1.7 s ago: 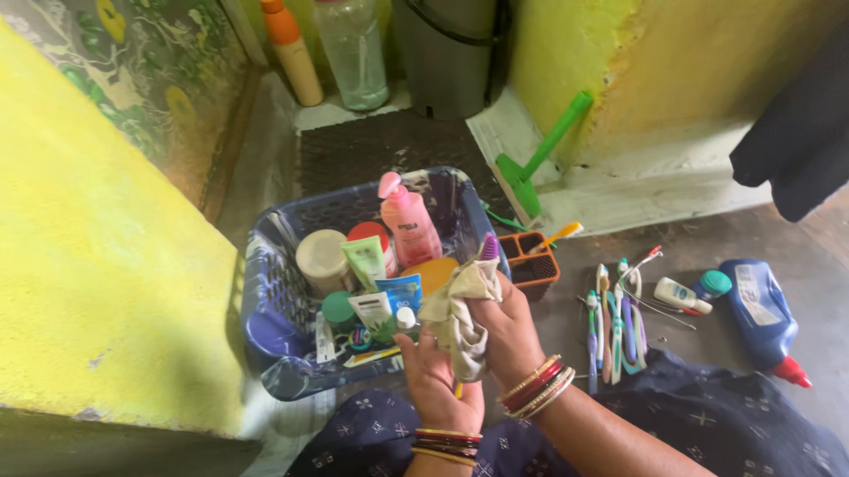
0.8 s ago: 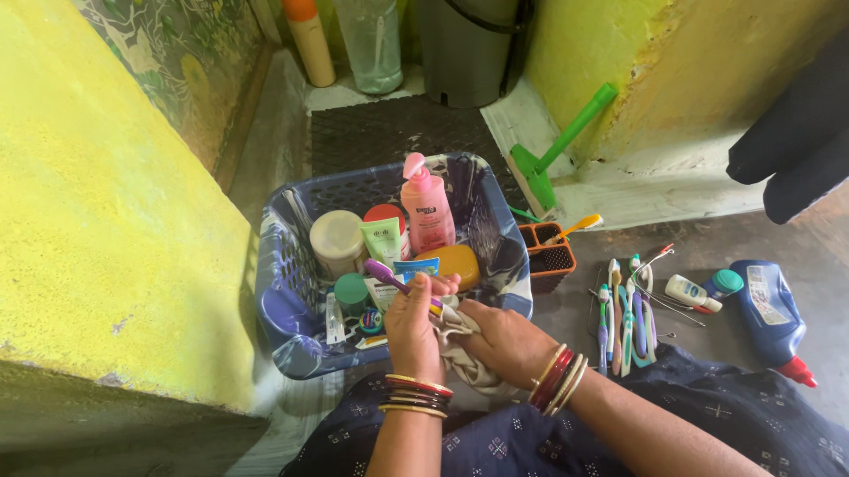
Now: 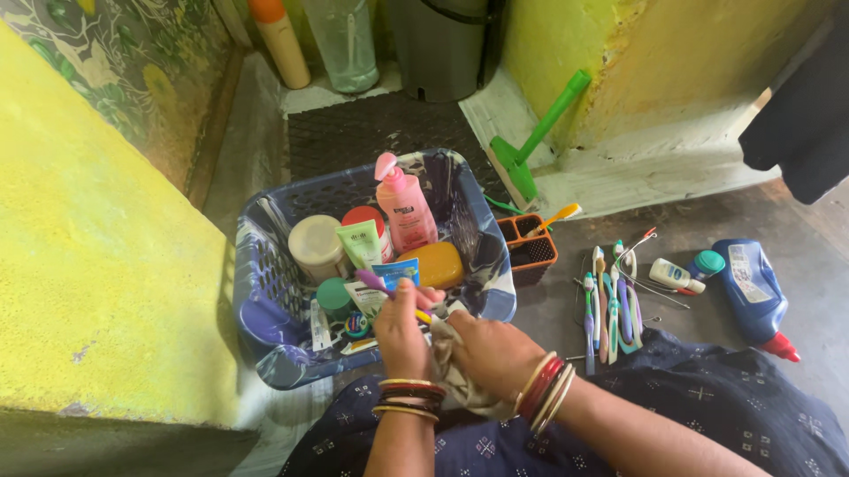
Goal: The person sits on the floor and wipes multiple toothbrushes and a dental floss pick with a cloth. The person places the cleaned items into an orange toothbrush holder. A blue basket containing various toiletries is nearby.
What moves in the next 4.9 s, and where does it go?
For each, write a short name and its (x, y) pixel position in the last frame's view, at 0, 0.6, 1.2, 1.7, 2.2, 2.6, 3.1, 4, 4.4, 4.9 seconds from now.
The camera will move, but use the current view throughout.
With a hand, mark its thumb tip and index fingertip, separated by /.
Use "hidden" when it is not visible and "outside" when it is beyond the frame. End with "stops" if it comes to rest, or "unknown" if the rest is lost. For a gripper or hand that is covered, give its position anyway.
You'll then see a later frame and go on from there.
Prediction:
beige cloth: (455, 367) (520, 366) (474, 373) (609, 305) (644, 292) (673, 270) (680, 270) (579, 257) (561, 256) (516, 264)
purple and yellow toothbrush: (414, 307) (356, 310) (421, 314) (475, 227) (548, 225) (538, 210) stops
green and purple toothbrush: (589, 325) (589, 325) (589, 325) (589, 325) (589, 325) (589, 325) (594, 322) (601, 242) (547, 293) (519, 286)
left hand: (398, 281)/(422, 303) (303, 284)/(339, 295) (403, 288)/(428, 304) (494, 216)/(497, 221) (559, 208)/(548, 197) (606, 298)/(602, 297) (587, 347)/(576, 345) (593, 290)/(586, 294) (548, 312)/(538, 319) (505, 309)/(504, 312)
right hand: (450, 343)/(459, 332) (509, 325)/(508, 336) (463, 357)/(465, 343) (610, 277)/(614, 272) (664, 255)/(655, 251) (705, 246)/(700, 237) (713, 248)/(711, 238) (602, 250)/(629, 229) (581, 235)/(606, 218) (530, 226)/(517, 228)

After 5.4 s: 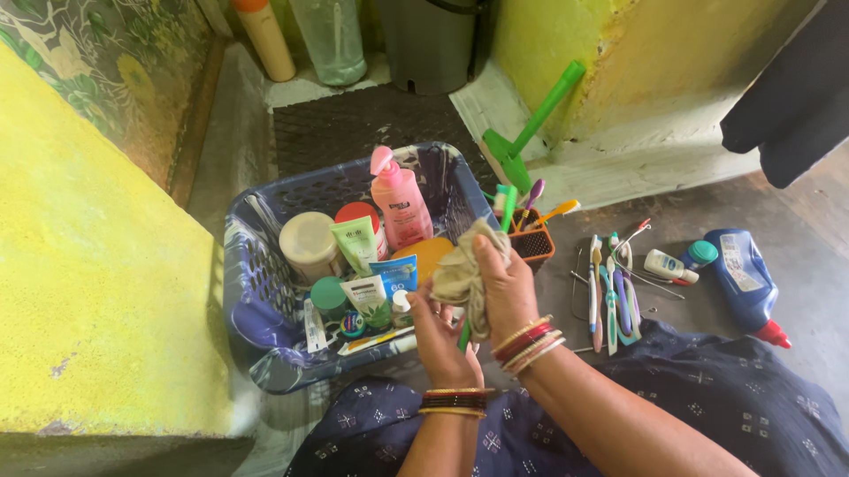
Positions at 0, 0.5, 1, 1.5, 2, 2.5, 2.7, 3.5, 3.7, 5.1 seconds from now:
beige cloth: (463, 276) (456, 300) (454, 321) (479, 266) (494, 356) (475, 319) (469, 317) (475, 330) (474, 353) (605, 289)
green and purple toothbrush: (484, 272) (452, 255) (401, 282) (416, 274) (433, 284) (420, 291) (412, 293) (444, 289) (430, 285) (520, 203)
left hand: (407, 300)/(433, 278) (412, 283)/(437, 258) (390, 265)/(408, 266) (432, 275)/(436, 273) (441, 277)/(444, 286) (410, 272)/(415, 286) (397, 276)/(400, 286) (456, 296)/(455, 294) (433, 279)/(429, 285) (526, 195)/(518, 192)
right hand: (484, 241)/(472, 242) (441, 288)/(441, 290) (450, 330)/(472, 315) (484, 268)/(478, 238) (469, 317)/(464, 340) (477, 337)/(501, 324) (476, 334)/(500, 320) (456, 309)/(459, 311) (452, 325)/(469, 334) (610, 246)/(602, 252)

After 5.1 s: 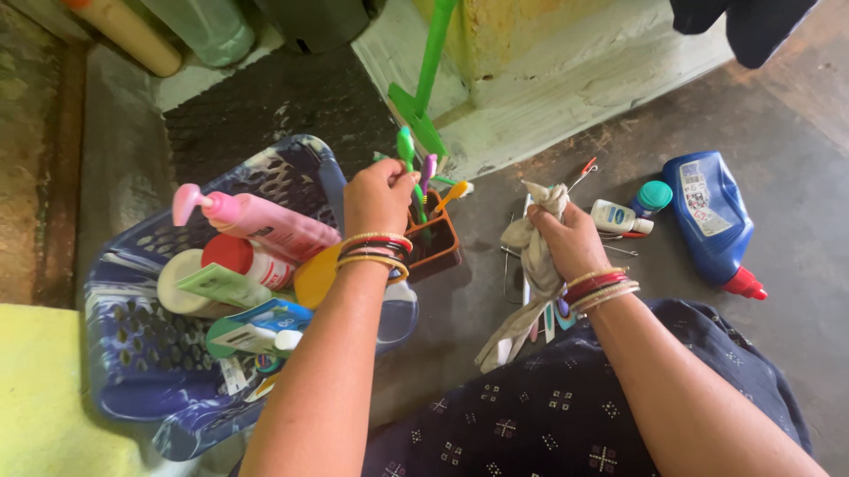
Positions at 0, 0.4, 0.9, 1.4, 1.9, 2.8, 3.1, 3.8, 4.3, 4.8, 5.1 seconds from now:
beige cloth: (533, 258) (532, 309) (544, 310) (572, 216) (484, 279) (487, 223) (384, 265) (332, 297) (378, 283) (386, 351) (357, 257)
green and purple toothbrush: (413, 179) (428, 167) (434, 171) (414, 195) stops
green toothbrush: (440, 179) (440, 179) (458, 164) (479, 127) (364, 295) (383, 279) (363, 312) (370, 287) (326, 326) (319, 281) (353, 321)
left hand: (412, 171)/(405, 167) (429, 175)/(415, 167) (420, 154)/(419, 157) (387, 191)/(361, 155) (264, 335)/(299, 317) (315, 320)/(328, 310) (319, 336)/(338, 328) (292, 337)/(311, 328) (260, 344)/(285, 340) (321, 329)/(336, 331) (346, 334)/(367, 341)
right hand: (531, 207)/(528, 212) (486, 204)/(487, 182) (484, 182)/(488, 167) (560, 168)/(557, 153) (458, 283)/(444, 276) (473, 276)/(467, 238) (418, 319)/(361, 279) (353, 369)/(288, 338) (371, 335)/(358, 308) (362, 368)/(365, 335) (365, 340)/(299, 307)

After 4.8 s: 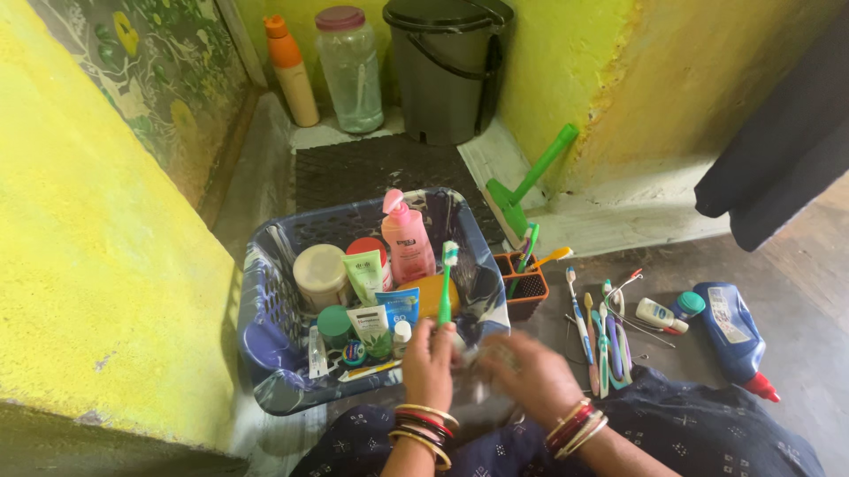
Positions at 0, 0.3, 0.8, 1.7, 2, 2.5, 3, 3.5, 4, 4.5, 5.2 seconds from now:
beige cloth: (475, 371) (483, 283) (546, 285) (542, 305) (508, 297) (576, 357) stops
green toothbrush: (446, 294) (474, 328) (471, 314) (491, 336) (478, 345) (521, 335) (575, 236) (531, 265) stops
left hand: (450, 326)/(454, 335) (464, 338)/(475, 350) (460, 338)/(448, 324) (483, 354)/(474, 346) (473, 359)/(463, 350) (510, 354)/(502, 339) (486, 280)/(481, 260) (489, 279)/(485, 265) (487, 280)/(482, 265) (486, 272)/(483, 274) (486, 270)/(483, 271)
right hand: (487, 360)/(487, 338) (498, 335)/(464, 293) (555, 317)/(554, 278) (552, 299)/(544, 285) (525, 323)/(507, 302) (560, 312)/(547, 299) (596, 222)/(594, 197) (543, 253)/(545, 229) (549, 237)/(554, 231) (604, 264)/(598, 261) (586, 335)/(595, 341)

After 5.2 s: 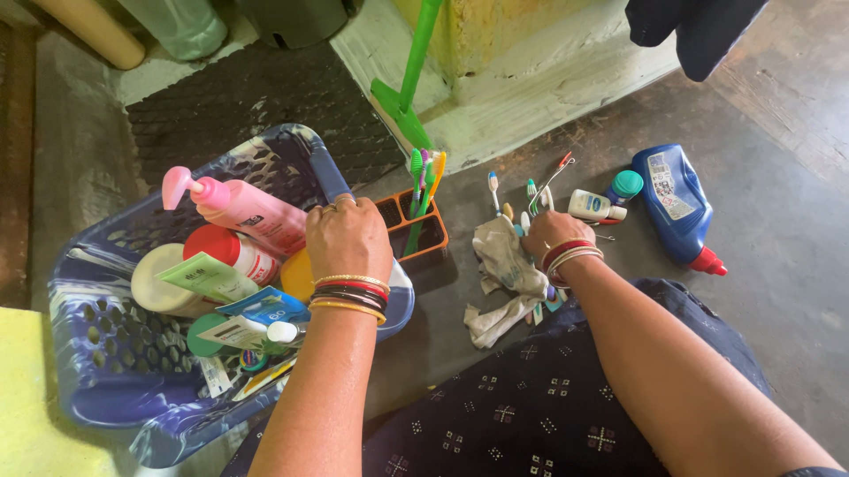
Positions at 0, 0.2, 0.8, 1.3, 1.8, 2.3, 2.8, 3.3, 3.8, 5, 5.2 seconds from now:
beige cloth: (505, 276) (505, 276) (505, 276) (460, 297) (478, 232) (482, 272) (335, 294) (246, 353) (257, 427) (217, 429) (242, 462)
white and teal toothbrush: (536, 219) (528, 234) (441, 199) (454, 222) (484, 227) (404, 287) (384, 308) (318, 326) (266, 334) (255, 317) (248, 319)
left hand: (364, 218)/(363, 218) (363, 220)/(360, 217) (453, 247)/(448, 246) (449, 257)/(438, 256) (469, 279)/(460, 271) (384, 325)/(420, 334) (353, 327)/(389, 357) (235, 348)/(321, 319) (221, 365)/(251, 298) (246, 342)/(275, 283) (221, 361)/(223, 293)
right hand: (526, 239)/(539, 240) (517, 219)/(528, 218) (492, 210)/(480, 211) (463, 276)/(459, 253) (475, 206)/(472, 200) (511, 224)/(498, 207) (356, 299)/(328, 259) (286, 372)/(242, 347) outside/(234, 476) (249, 433)/(204, 403) outside/(225, 474)

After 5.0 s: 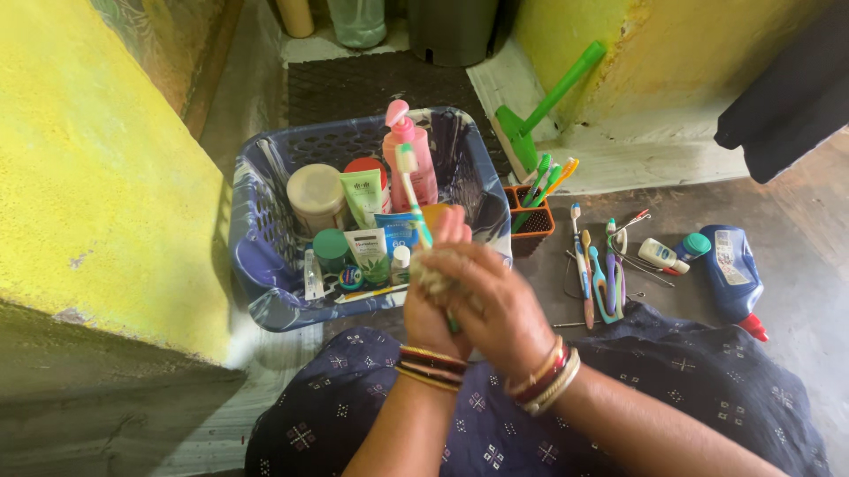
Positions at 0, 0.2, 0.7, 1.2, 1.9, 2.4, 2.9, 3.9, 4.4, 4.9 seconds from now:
beige cloth: (435, 276) (448, 304) (556, 221) (632, 214) (620, 253) (607, 255) (641, 237) (639, 231) (647, 243) (616, 245)
white and teal toothbrush: (424, 236) (436, 229) (556, 246) (626, 217) (601, 208) (599, 207) (656, 181) (622, 244) (624, 253) (599, 238)
left hand: (419, 248)/(448, 216) (420, 245)/(421, 204) (485, 231)/(551, 193) (554, 198)/(622, 179) (573, 201)/(588, 188) (547, 187)/(589, 189) (607, 228)/(631, 225) (604, 269)/(591, 273) (604, 260)/(602, 277) (572, 249)/(580, 261)
right hand: (441, 296)/(425, 258) (459, 339)/(440, 305) (557, 249)/(560, 204) (629, 244)/(646, 203) (607, 265)/(618, 231) (600, 278)/(613, 241) (628, 252)/(648, 218) (634, 241)/(648, 214) (635, 236)/(648, 216) (607, 254)/(615, 229)

